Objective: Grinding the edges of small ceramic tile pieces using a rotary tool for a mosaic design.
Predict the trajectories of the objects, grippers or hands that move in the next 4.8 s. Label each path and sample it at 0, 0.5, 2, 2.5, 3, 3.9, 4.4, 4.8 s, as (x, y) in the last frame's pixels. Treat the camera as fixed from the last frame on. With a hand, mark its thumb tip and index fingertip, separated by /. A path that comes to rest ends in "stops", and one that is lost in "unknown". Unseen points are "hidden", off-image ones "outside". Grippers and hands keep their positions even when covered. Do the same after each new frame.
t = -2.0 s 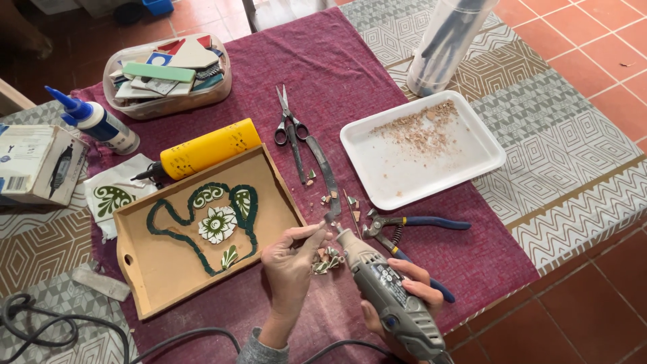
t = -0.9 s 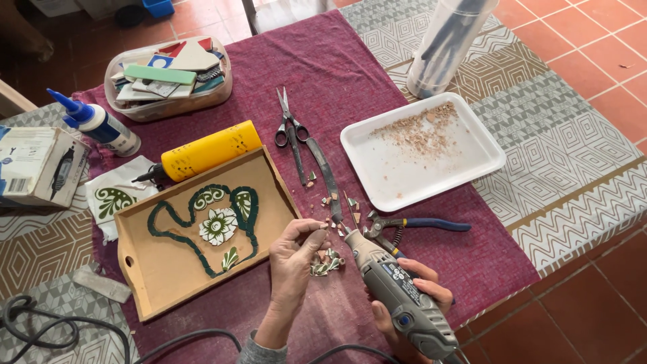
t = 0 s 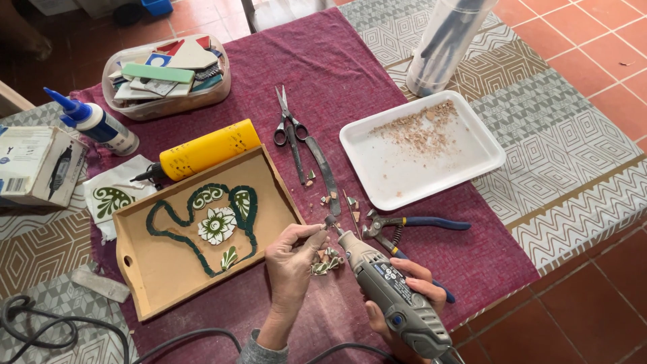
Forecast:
gray rotary tool: (392, 294) (392, 293) (444, 274) (433, 270) (408, 284) (393, 288) stops
left hand: (325, 237)/(323, 227) (325, 236)/(323, 228) (335, 201)/(328, 197) (326, 195)/(331, 192) (324, 228)/(319, 217) (325, 232)/(292, 195) stops
right hand: (367, 306)/(411, 282) (367, 304)/(410, 281) (435, 292)/(464, 260) (417, 282)/(452, 253) (383, 292)/(428, 270) (368, 302)/(411, 272) stops

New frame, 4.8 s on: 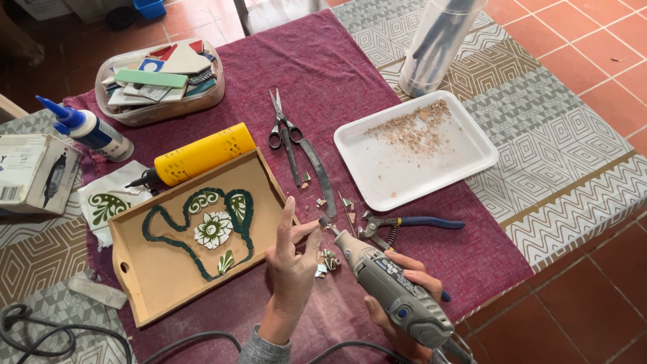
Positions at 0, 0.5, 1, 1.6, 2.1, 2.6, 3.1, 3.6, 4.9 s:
left hand: (320, 232)/(288, 199) (322, 231)/(287, 199) (320, 230)/(286, 199) (317, 228)/(316, 221) (320, 228)/(307, 208) (320, 232)/(292, 208) (317, 231)/(288, 209) (320, 231)/(291, 212) (319, 230)/(297, 209)

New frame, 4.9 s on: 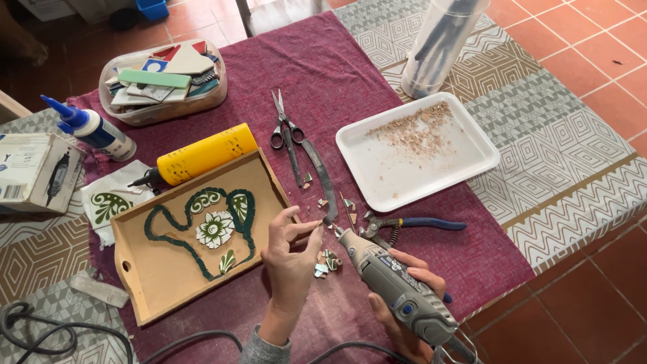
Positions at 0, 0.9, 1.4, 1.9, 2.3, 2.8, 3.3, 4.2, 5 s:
left hand: (320, 230)/(298, 208) (320, 230)/(290, 204) (320, 230)/(291, 205) (320, 230)/(292, 207) (320, 230)/(298, 207) (320, 225)/(318, 220) (321, 230)/(290, 201) (320, 234)/(275, 201) (317, 230)/(275, 201)

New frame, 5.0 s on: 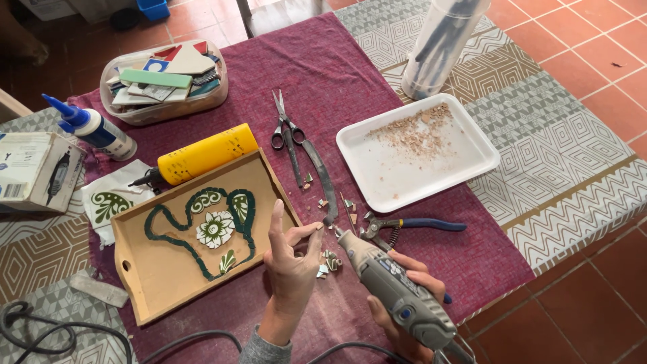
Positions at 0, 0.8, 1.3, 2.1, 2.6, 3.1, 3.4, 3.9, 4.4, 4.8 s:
left hand: (319, 231)/(277, 201) (321, 231)/(278, 201) (321, 233)/(281, 202) (320, 231)/(317, 223) (323, 232)/(297, 203) (322, 233)/(281, 198) (322, 233)/(282, 197) (321, 231)/(281, 197) (325, 233)/(286, 196) (325, 234)/(288, 197)

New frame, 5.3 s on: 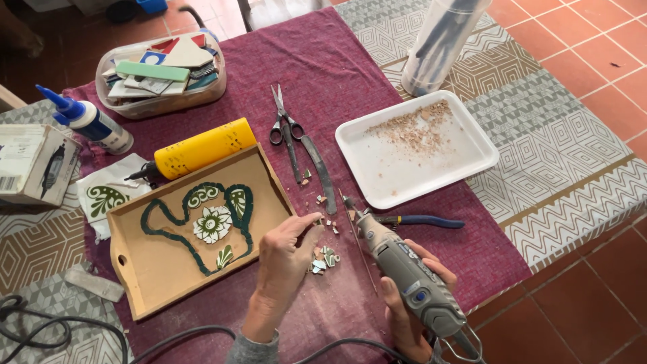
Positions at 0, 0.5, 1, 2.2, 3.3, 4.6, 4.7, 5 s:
gray rotary tool: (408, 273) (422, 271) (420, 269) (389, 290) stops
small tan ceramic shard: (352, 214) (352, 214) hidden (322, 218) stops
left hand: (321, 230)/(322, 214) (323, 236)/(329, 225) (350, 219)/(348, 217) (323, 223)/(299, 207) (322, 226)/(286, 207) stops
right hand: (385, 283)/(427, 260) (399, 278)/(440, 261) (396, 277)/(436, 259) (360, 298)/(405, 276) (356, 299)/(403, 275) (356, 301)/(400, 274) (359, 299)/(402, 274) (360, 296)/(404, 274)

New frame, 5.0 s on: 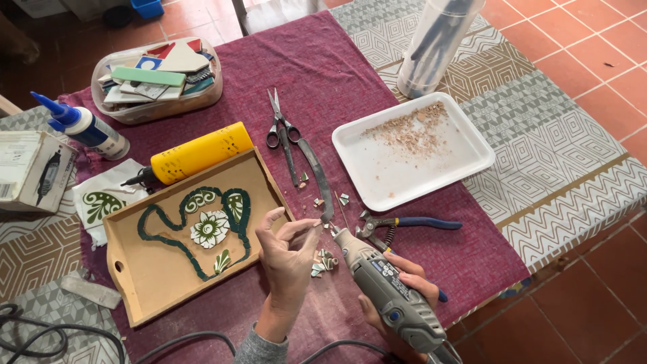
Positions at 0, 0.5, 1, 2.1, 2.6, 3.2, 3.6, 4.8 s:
left hand: (321, 229)/(284, 211) (319, 229)/(283, 213) (320, 230)/(286, 215) (322, 230)/(284, 213) (322, 227)/(321, 215) (323, 230)/(320, 222) (326, 229)/(322, 221) (322, 227)/(318, 215)

